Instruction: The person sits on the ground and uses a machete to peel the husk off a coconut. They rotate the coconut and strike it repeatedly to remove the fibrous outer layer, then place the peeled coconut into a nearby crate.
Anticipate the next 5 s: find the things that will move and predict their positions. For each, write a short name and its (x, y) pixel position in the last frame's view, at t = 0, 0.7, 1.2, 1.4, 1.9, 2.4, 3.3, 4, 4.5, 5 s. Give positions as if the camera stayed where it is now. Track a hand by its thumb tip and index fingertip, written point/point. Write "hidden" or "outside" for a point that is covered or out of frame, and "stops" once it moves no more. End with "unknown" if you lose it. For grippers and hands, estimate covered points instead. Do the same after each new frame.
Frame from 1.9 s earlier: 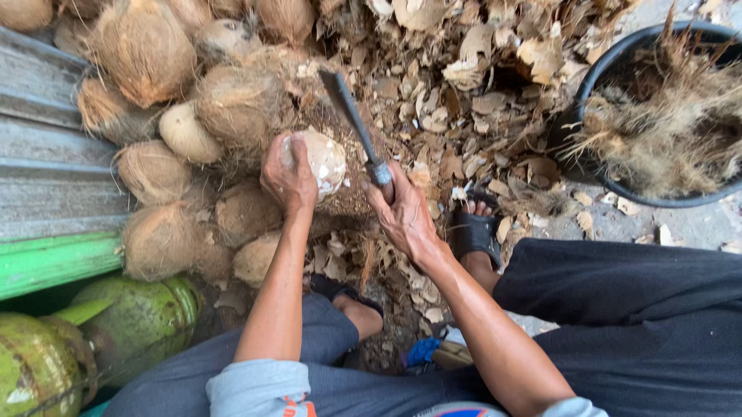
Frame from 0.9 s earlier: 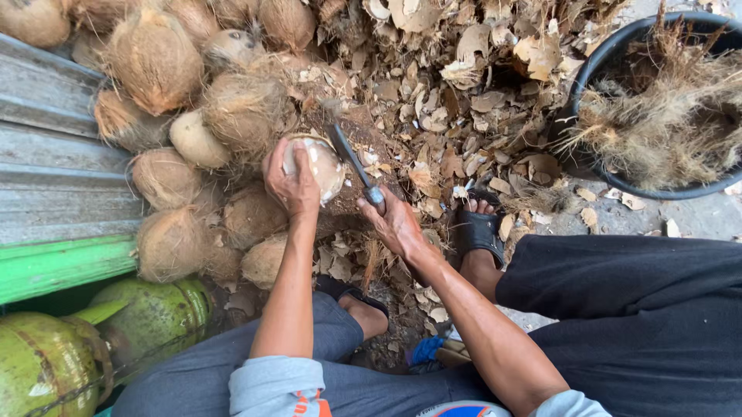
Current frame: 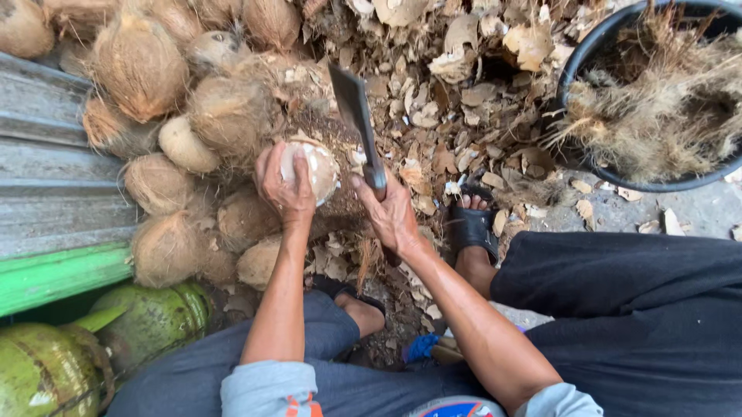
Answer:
machete with wooden handle: (373, 171) (359, 189) (364, 193) (371, 182) (362, 178) (356, 184) (382, 174) (372, 179) (376, 182) (362, 189)
left hand: (298, 157)/(284, 144) (294, 154)/(281, 142) (290, 153)/(283, 138) (284, 151)/(280, 135) (292, 158)/(279, 143) (298, 156)/(282, 137) (293, 164)/(277, 141) (285, 146)/(283, 138) (289, 147)/(286, 140) (302, 149)/(292, 135)
right hand: (357, 187)/(365, 193) (346, 200)/(355, 204) (358, 203)/(365, 198) (359, 194)/(375, 203) (350, 196)/(364, 207) (346, 205)/(360, 211) (366, 185)/(378, 195) (367, 202)/(365, 208) (376, 191)/(365, 196) (363, 200)/(363, 207)

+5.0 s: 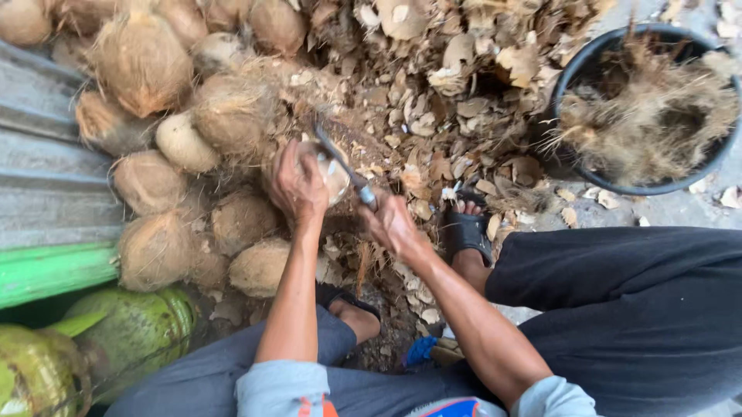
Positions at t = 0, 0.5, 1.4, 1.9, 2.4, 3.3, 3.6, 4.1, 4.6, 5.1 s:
pale coconut with white patches: (318, 174) (321, 182) (313, 181) (307, 172) (310, 180) (303, 176) (299, 187) (304, 174) (308, 182) (305, 182)
machete with wooden handle: (365, 193) (383, 202) (366, 200) (373, 178) (376, 186) (363, 194) (364, 196) (361, 198) (368, 201) (370, 201)
left hand: (307, 153)/(298, 140) (308, 153)/(304, 143) (300, 166)/(292, 152) (282, 156)/(281, 148) (286, 154)/(296, 154) (286, 169)/(284, 157) (294, 172)/(281, 154) (298, 166)/(285, 154) (299, 164)/(289, 155) (290, 163)/(280, 152)
right hand: (365, 204)/(365, 211) (370, 205)/(367, 202) (355, 211)/(355, 205) (358, 196)/(370, 208) (361, 194)/(373, 207) (354, 215)/(365, 222) (354, 211)/(354, 216) (354, 219)/(359, 223) (350, 206)/(360, 205) (351, 212)/(357, 221)

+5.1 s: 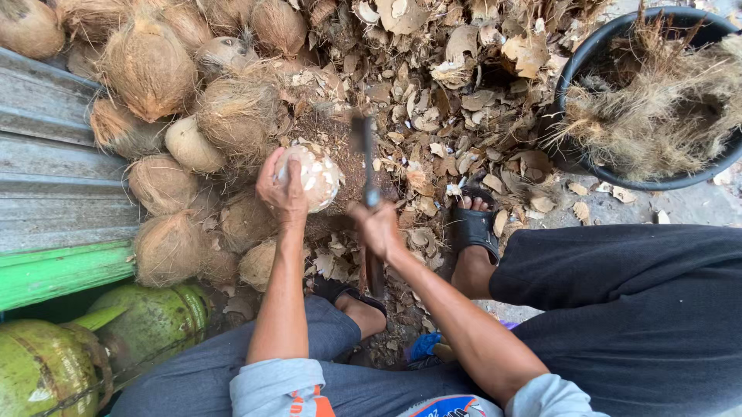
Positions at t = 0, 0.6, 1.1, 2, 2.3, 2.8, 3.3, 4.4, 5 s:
pale coconut with white patches: (306, 177) (309, 178) (316, 171) (313, 180) (315, 173) (323, 169) (314, 173) (304, 174) (302, 171)
machete with wooden handle: (371, 196) (377, 181) (374, 190) (366, 201) (381, 187) (381, 187) (381, 179) (364, 197) (372, 175)
left hand: (290, 159)/(280, 147) (290, 146)/(291, 142) (297, 149)/(298, 147) (293, 148)/(301, 154) (293, 150)/(298, 148) (310, 145)/(303, 142) (299, 149)/(302, 144) (289, 149)/(288, 148) (281, 149)/(292, 146)
right hand: (352, 207)/(358, 216) (369, 193)/(372, 204) (385, 200)/(374, 198) (379, 198)/(376, 210) (379, 204)/(381, 208) (380, 200)/(376, 202) (367, 194)/(381, 204) (361, 203)/(364, 214) (366, 197)/(368, 198)

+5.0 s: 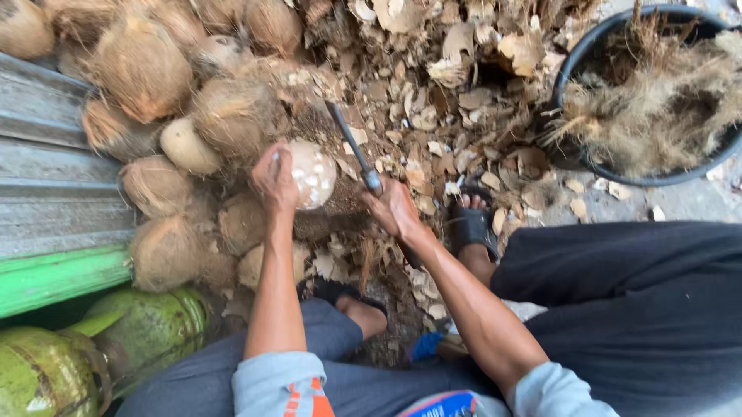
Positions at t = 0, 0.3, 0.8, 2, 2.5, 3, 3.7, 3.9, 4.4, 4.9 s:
pale coconut with white patches: (303, 175) (307, 180) (309, 184) (305, 177) (304, 185) (304, 188) (308, 180) (306, 187) (308, 192) (309, 184)
machete with wooden handle: (371, 178) (366, 192) (361, 199) (372, 181) (360, 194) (369, 196) (371, 195) (369, 204) (356, 204) (363, 202)
left hand: (281, 153)/(292, 150) (281, 154)/(289, 151) (295, 151)/(294, 151) (285, 167)/(283, 154) (303, 158)/(281, 154) (292, 173)/(284, 164) (288, 153)/(291, 156) (285, 154)/(283, 155) (289, 165)/(289, 165) (292, 157)/(289, 157)
right hand: (366, 200)/(368, 201) (363, 207)/(370, 214) (364, 209)/(365, 218) (366, 208)/(373, 216) (350, 205)/(350, 208) (361, 216)/(372, 222) (359, 207)/(369, 219) (360, 217)/(358, 211) (359, 228)/(361, 228) (359, 221)/(364, 231)

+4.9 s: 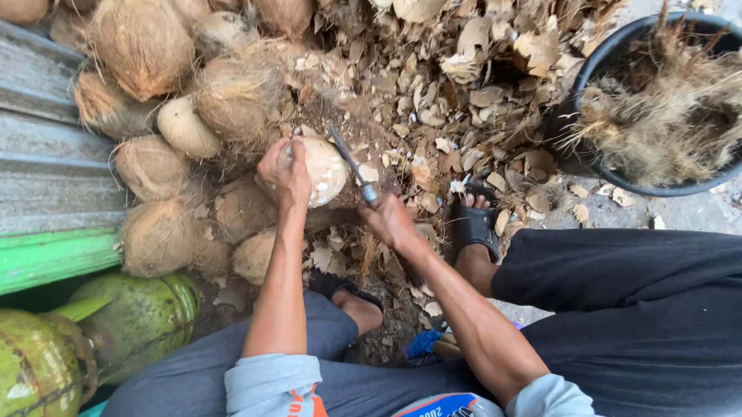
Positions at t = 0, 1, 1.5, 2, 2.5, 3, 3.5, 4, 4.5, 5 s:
pale coconut with white patches: (313, 171) (307, 170) (302, 170) (305, 161) (304, 181) (302, 168) (300, 168) (299, 158) (302, 167) (306, 170)
machete with wooden handle: (368, 192) (364, 196) (380, 175) (367, 178) (373, 207) (358, 189) (372, 175) (370, 173) (364, 192) (368, 184)
left hand: (296, 143)/(292, 143) (276, 142)/(283, 148) (305, 149)/(277, 132) (302, 139)/(292, 142) (293, 158)/(283, 144) (287, 155)/(275, 145) (288, 153)/(276, 143) (319, 157)/(270, 135) (290, 146)/(284, 148) (292, 149)/(281, 157)
right hand: (362, 211)/(368, 222) (351, 206)/(354, 210) (364, 190)/(376, 196) (351, 191)/(364, 205) (364, 218)/(373, 215) (345, 207)/(352, 221) (351, 185)/(362, 204) (357, 196)/(375, 215) (357, 204)/(360, 212) (368, 202)/(369, 212)

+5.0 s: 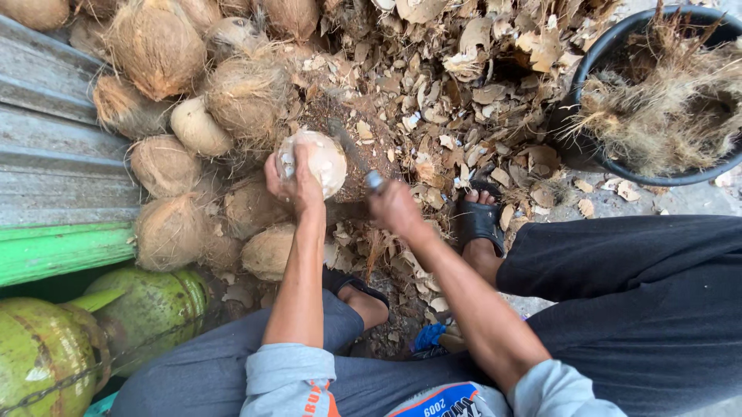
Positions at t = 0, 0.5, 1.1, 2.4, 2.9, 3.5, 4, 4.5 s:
machete with wooden handle: (373, 181) (372, 180) (370, 185) (393, 189) (373, 179) (382, 168) (377, 184) (380, 172)
left hand: (299, 145)/(288, 153) (298, 147)/(286, 154) (305, 145)/(283, 151) (305, 156)/(292, 138) (319, 151)/(293, 137) (309, 161)/(291, 143) (305, 158)/(289, 140) (315, 155)/(287, 140)

